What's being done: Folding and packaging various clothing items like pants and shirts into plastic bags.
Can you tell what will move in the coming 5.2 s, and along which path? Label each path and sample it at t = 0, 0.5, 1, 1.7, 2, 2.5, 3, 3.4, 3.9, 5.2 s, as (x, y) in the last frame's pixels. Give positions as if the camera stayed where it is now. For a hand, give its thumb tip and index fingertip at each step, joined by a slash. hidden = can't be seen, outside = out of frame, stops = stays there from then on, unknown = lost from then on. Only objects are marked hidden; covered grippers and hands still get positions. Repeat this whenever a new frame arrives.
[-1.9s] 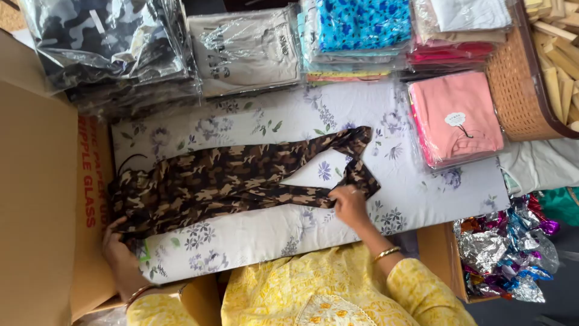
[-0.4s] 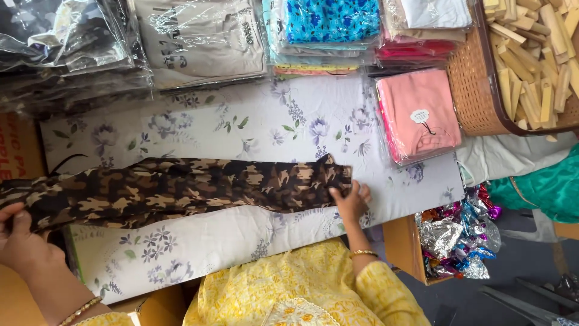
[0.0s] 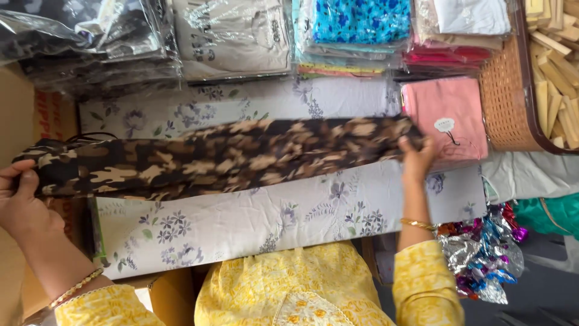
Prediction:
brown camouflage pants: (222, 158) (220, 140) (246, 161) (243, 157) (254, 153) (289, 152) (255, 160) (244, 163) (233, 162) (229, 159)
black tag with cord loop: hidden hidden (105, 141) (105, 141) (105, 141) (105, 141) (105, 141) (102, 148) (89, 152) hidden
left hand: (29, 168)/(25, 165) (37, 173)/(37, 165) (121, 201)/(122, 191) (124, 206)/(122, 191) (98, 194)/(93, 175) (156, 193)/(144, 180) (155, 178)/(147, 171) (115, 151)/(90, 152) (127, 167)/(107, 153) (185, 172)/(181, 159)
right hand: (401, 139)/(412, 138) (424, 111)/(438, 105) (391, 122)/(392, 112) (366, 129)/(378, 118) (410, 104)/(415, 91) (430, 135)/(436, 122) (352, 146)/(347, 133) (311, 175)/(304, 164) (197, 222)/(180, 213) (160, 172)/(151, 143)

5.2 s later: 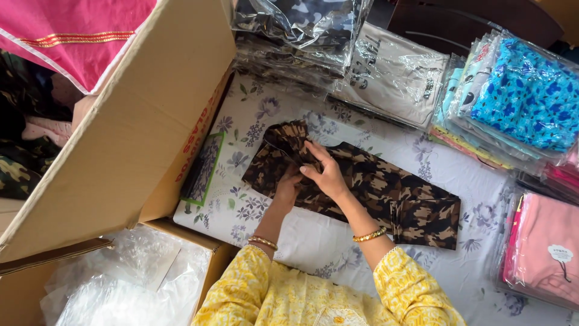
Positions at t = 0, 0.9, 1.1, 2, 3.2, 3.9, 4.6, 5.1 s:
brown camouflage pants: (353, 186) (346, 189) (350, 190) (338, 185) (397, 212) (389, 207) (400, 218) (393, 217)
left hand: (300, 175)/(297, 162) (259, 174)/(245, 156) (278, 170)/(272, 154) (327, 186)/(319, 160) (331, 154)/(326, 156) (375, 192)/(378, 194) (405, 222)/(404, 206) (379, 215)/(385, 199)
right hand: (302, 170)/(306, 142) (392, 226)/(405, 214) (402, 225)/(410, 213) (404, 206)/(409, 205) (466, 250)/(471, 251) (406, 239)/(412, 220) (493, 251)/(476, 245) (468, 253)/(471, 251)

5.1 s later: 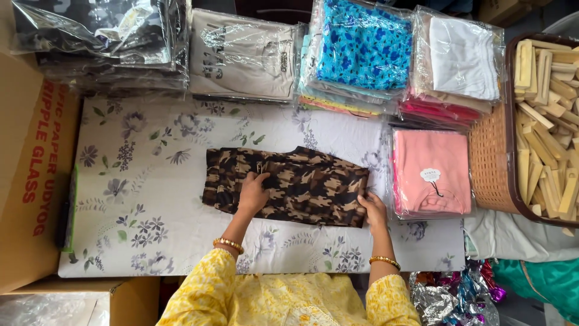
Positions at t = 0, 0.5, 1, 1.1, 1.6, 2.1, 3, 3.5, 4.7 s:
brown camouflage pants: (289, 187) (253, 180) (250, 180) (248, 180) (252, 176) (275, 182) (273, 181) (292, 164) (282, 174)
left hand: (267, 190)/(268, 173) (233, 177)/(236, 167) (218, 186)/(206, 167) (213, 185)/(203, 169) (240, 162)/(234, 146) (242, 222)/(261, 206) (283, 173)/(286, 144) (269, 155)/(259, 130) (105, 276)/(105, 269)
right hand: (360, 196)/(366, 193) (253, 205)/(259, 178) (273, 200)/(276, 182) (275, 200)/(278, 182) (298, 191)/(302, 176) (337, 185)/(340, 177) (303, 184)/(318, 162) (324, 144)/(334, 129) (296, 211)/(279, 196)

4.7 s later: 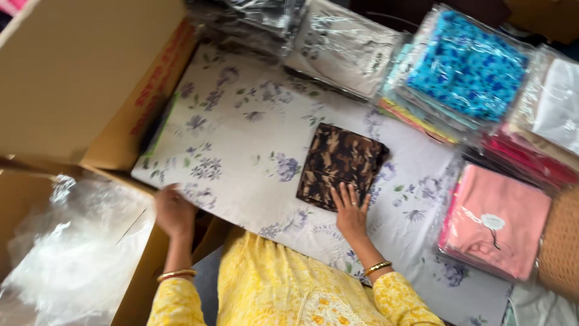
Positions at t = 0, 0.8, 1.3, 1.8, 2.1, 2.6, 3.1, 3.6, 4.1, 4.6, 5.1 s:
clear plastic bag with round stickers: hidden (124, 230) (103, 216) (253, 170) (276, 163) (264, 158) stops
clear plastic bag: hidden hidden hidden hidden hidden hidden hidden (138, 241) (130, 242) (178, 219) (328, 185)
left hand: (173, 193)/(176, 188) (170, 240)/(169, 248) (142, 239)/(139, 240) (256, 147)/(264, 147) (274, 183)/(273, 164) (249, 185)/(228, 169) (163, 237)/(158, 235) (152, 261)/(155, 251) (144, 262)/(144, 264) (201, 192)/(202, 185) (268, 181)/(270, 175)
right hand: (343, 209)/(333, 189) (330, 218)/(339, 194) (325, 216)/(334, 194) (327, 222)/(333, 204) (353, 224)/(361, 210) (360, 209)/(372, 192) (362, 212)/(372, 198) (324, 200)/(328, 184) (325, 199)/(327, 183) (322, 196)/(324, 183) (328, 199)/(336, 184)

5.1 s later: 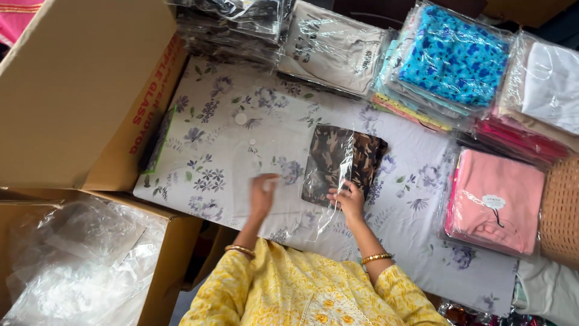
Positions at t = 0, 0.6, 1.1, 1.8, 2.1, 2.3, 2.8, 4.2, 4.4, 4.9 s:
brown camouflage pants: (343, 167) (343, 167) (343, 167) (343, 167) (343, 167) (351, 165) (351, 165) (321, 174) (319, 168) (314, 158)
clear plastic bag with round stickers: (264, 163) (257, 163) (245, 151) (111, 242) (112, 238) hidden hidden hidden hidden hidden
clear plastic bag: (333, 181) (346, 184) (341, 178) (301, 157) (301, 148) (301, 139) (295, 142) stops
left hand: (274, 183)/(275, 177) (227, 193)/(228, 182) (232, 184)/(229, 165) (146, 249)/(125, 244) (306, 190)/(300, 170) (328, 183)/(320, 161) (306, 195)/(306, 171) (313, 193)/(295, 179) (322, 183)/(310, 178) (321, 189)/(317, 182)
right hand: (334, 195)/(340, 179) (346, 187)/(347, 185) (354, 189)/(355, 189) (299, 199)/(294, 202) (336, 189)/(349, 168) (349, 189)/(357, 180) (362, 185)/(365, 179) (346, 184)/(350, 178) (333, 194)/(336, 174) (339, 182)/(341, 160)

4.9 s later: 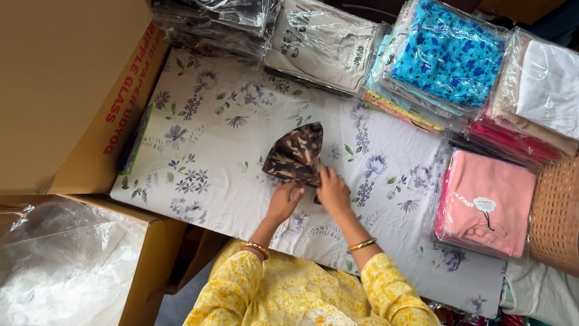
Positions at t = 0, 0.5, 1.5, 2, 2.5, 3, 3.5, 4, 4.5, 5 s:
brown camouflage pants: (297, 158) (364, 167) (328, 206) (369, 206) (383, 193) (335, 213) (344, 194) (336, 205) (320, 188) (344, 163)
clear plastic bag: (276, 147) (288, 152) (309, 139) (316, 146) (311, 145) (309, 137) (315, 138) (311, 146) (323, 185) (347, 166)
left hand: (303, 192)/(299, 185) (303, 187)/(301, 186) (304, 165)/(308, 158) (316, 206)/(323, 184) (311, 176)/(312, 177) (320, 169)/(327, 158) (333, 181)/(344, 169) (338, 194)/(353, 183) (377, 235)/(382, 232) (368, 233)/(387, 223)
right hand: (322, 184)/(324, 162) (372, 197)/(385, 172) (360, 231)/(350, 210) (396, 232)/(392, 208) (402, 223)/(410, 201) (362, 229)/(351, 204) (354, 214)/(351, 201) (349, 206)/(339, 201) (335, 212)/(331, 213) (341, 207)/(343, 186)

